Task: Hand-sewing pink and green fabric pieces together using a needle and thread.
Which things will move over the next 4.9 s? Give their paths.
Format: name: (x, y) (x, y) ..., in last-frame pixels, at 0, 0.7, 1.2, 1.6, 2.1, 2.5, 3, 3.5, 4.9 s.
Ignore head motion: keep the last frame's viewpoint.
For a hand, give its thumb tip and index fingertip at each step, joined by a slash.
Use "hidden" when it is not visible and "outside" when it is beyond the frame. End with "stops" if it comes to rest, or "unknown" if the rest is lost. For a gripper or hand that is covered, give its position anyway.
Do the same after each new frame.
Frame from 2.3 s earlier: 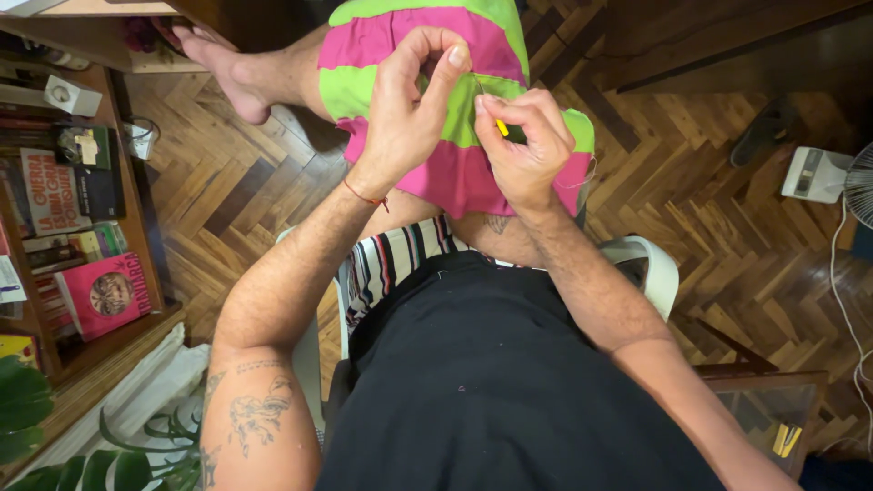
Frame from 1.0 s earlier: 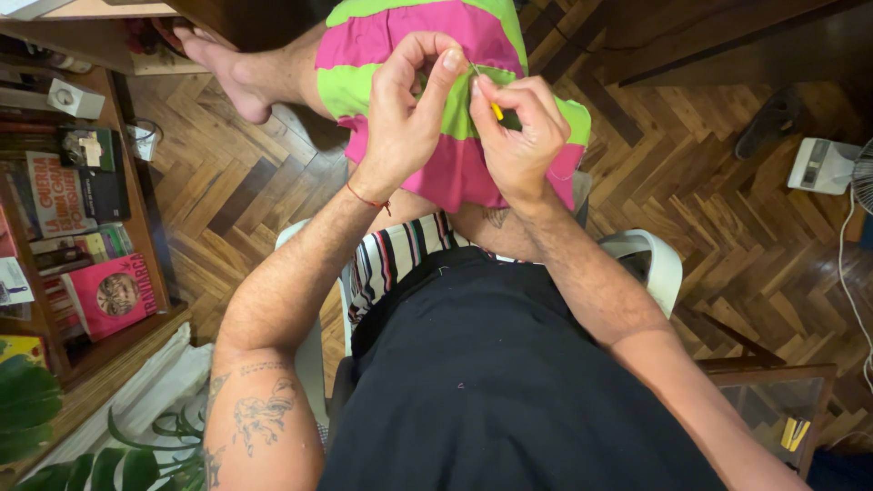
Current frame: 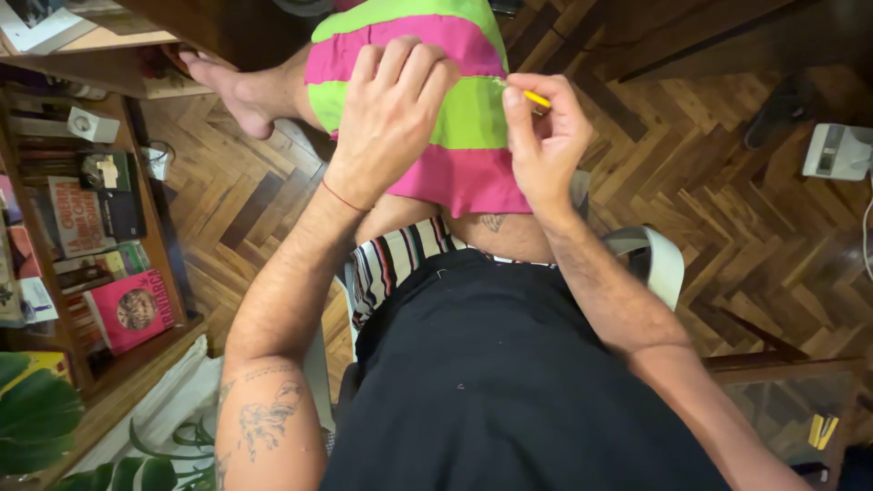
pink and green striped fabric: (436, 102) (434, 98) (433, 111) (441, 124) (402, 107) (396, 92) stops
yellow-handled seam ripper: (529, 95) (531, 112) (552, 85) (527, 49) (468, 55) (468, 74) (469, 77) (473, 62) (472, 54)
left hand: (435, 68)/(442, 71) (347, 42)/(359, 35) (430, 186)/(396, 140) (462, 123)/(474, 55) (469, 77)/outside (468, 96)/outside (466, 97)/outside (467, 107)/outside (470, 106)/outside
right hand: (515, 90)/(514, 82) (516, 110)/(510, 107) (532, 83)/(529, 70) (516, 44)/(510, 37) (453, 53)/(452, 45) (456, 65)/(457, 68) (457, 68)/(456, 71) (459, 61)/(457, 60) (467, 53)/(461, 55)

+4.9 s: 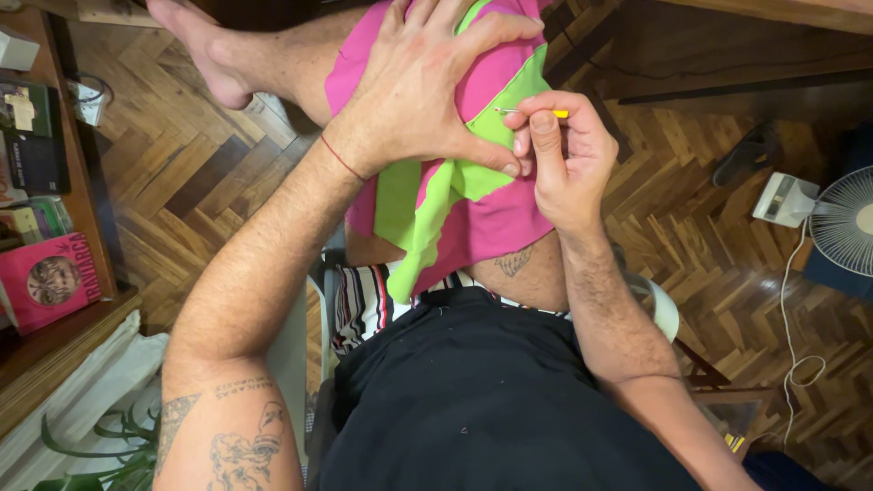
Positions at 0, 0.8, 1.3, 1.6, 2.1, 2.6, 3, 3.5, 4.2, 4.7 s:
pink and green striped fabric: (442, 143) (441, 144) (444, 144) (446, 146) (445, 146) (444, 148) (443, 148) (443, 146) (462, 143) (467, 144)
yellow-handled seam ripper: (543, 113) (537, 112) (525, 106) (528, 96) (544, 113) (543, 114) (539, 112) (529, 118) (554, 112) (552, 113)
left hand: (530, 173)/(529, 35) (531, 174)/(528, 36) (530, 176)/(527, 39) (531, 181)/(527, 36) (535, 177)/(532, 38) (536, 177)/(530, 39) (534, 177)/(530, 36) (528, 177)/(528, 33) (479, 140)/(464, 137) (456, 125)/(458, 146)
right hand: (539, 113)/(527, 109) (533, 112)/(519, 106) (523, 107)/(504, 99) (535, 90)/(515, 86) (544, 111)/(528, 107) (541, 111)/(528, 109) (533, 113)/(519, 106) (520, 120)/(503, 114) (564, 114)/(546, 105) (558, 111)/(539, 102)

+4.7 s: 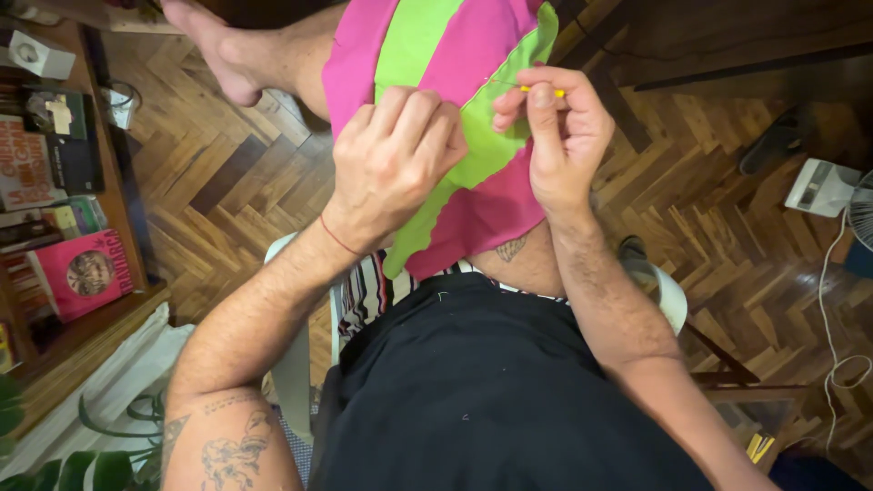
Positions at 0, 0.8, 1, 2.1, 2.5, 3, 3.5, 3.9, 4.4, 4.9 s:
pink and green striped fabric: (447, 123) (444, 124) (443, 127) (444, 130) (440, 129) (434, 100) (424, 96) stops
yellow-handled seam ripper: (533, 90) (511, 133) (506, 133) (507, 138) (531, 52) (521, 67) (512, 82) (508, 81) stops
left hand: (435, 104)/(438, 125) (456, 113)/(447, 116) (434, 101)/(439, 118) (464, 116)/(450, 123) (496, 115)/(508, 46) (504, 106)/(504, 5) (498, 115)/(500, 5) stops
right hand: (538, 87)/(521, 79) (500, 126)/(505, 118) (495, 129)/(502, 126) (490, 125)/(490, 117) (532, 52)/(528, 48) (499, 63)/(502, 66) (492, 71)/(494, 69) (491, 73)/(491, 71) (490, 68)/(487, 70) (495, 69)/(494, 71)

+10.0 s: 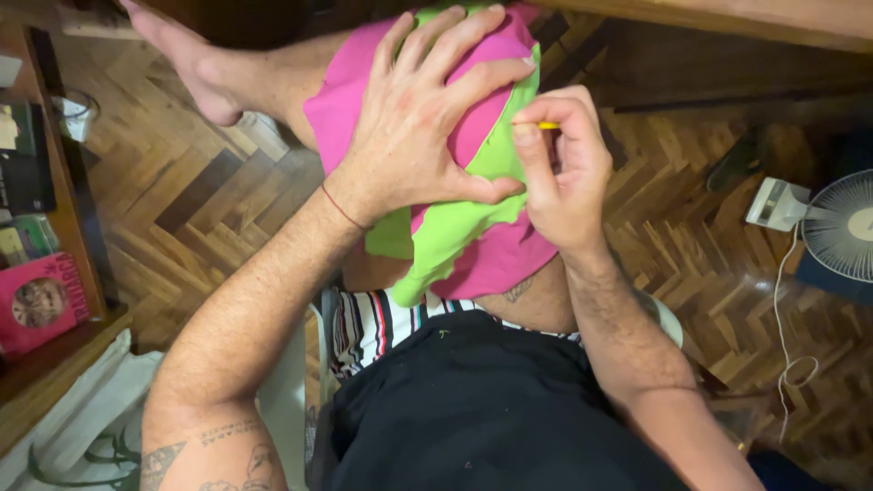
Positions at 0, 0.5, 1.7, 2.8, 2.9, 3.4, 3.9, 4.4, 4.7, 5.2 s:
pink and green striped fabric: (441, 154) (456, 152) (466, 151) outside outside (626, 299) (642, 262) (587, 207) (566, 201) (563, 202)
yellow-handled seam ripper: (543, 125) (578, 149) (671, 136) outside outside (850, 191) (805, 179) (753, 166) (735, 162) (708, 159)
left hand: (520, 178)/(523, 72) (482, 146)/(477, 137) (451, 263)/(501, 226) outside outside (558, 237)/(566, 235) (699, 314)/(733, 224) (662, 278)/(708, 122) (646, 271)/(690, 122) (636, 267)/(685, 121)
right hand: (521, 122)/(518, 120) (549, 138)/(558, 138) (652, 120)/(645, 105) outside outside/(841, 410) (763, 174)/(778, 157) unknown

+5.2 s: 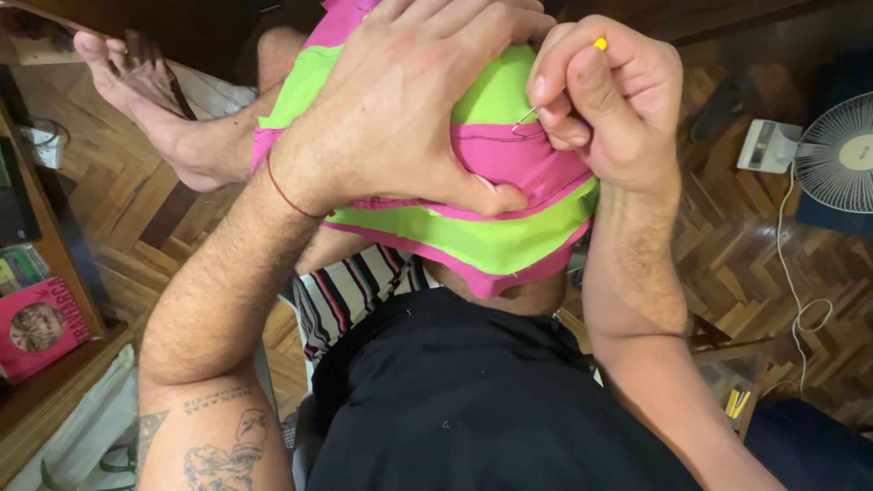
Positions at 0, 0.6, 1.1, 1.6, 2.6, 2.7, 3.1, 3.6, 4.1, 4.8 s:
yellow-handled seam ripper: (570, 75) (569, 73) (572, 71) (565, 76) (563, 76) (562, 79) (562, 79) (553, 81) (569, 62) (550, 62)
left hand: (530, 202)/(543, 39) (525, 195)/(537, 44) (528, 201)/(533, 43) (525, 194)/(539, 37) (521, 198)/(537, 33) (522, 195)/(537, 35) (522, 195)/(535, 31) (522, 200)/(536, 32) (526, 189)/(528, 41) (528, 187)/(513, 38)
right hand: (579, 56)/(540, 92) (570, 52)/(542, 97) (573, 47)/(550, 94) (562, 59)/(536, 103) (570, 52)/(546, 96) (569, 54)/(547, 97) (564, 54)/(541, 98) (556, 50)/(530, 99) (592, 14)/(553, 63) (549, 16)/(530, 68)

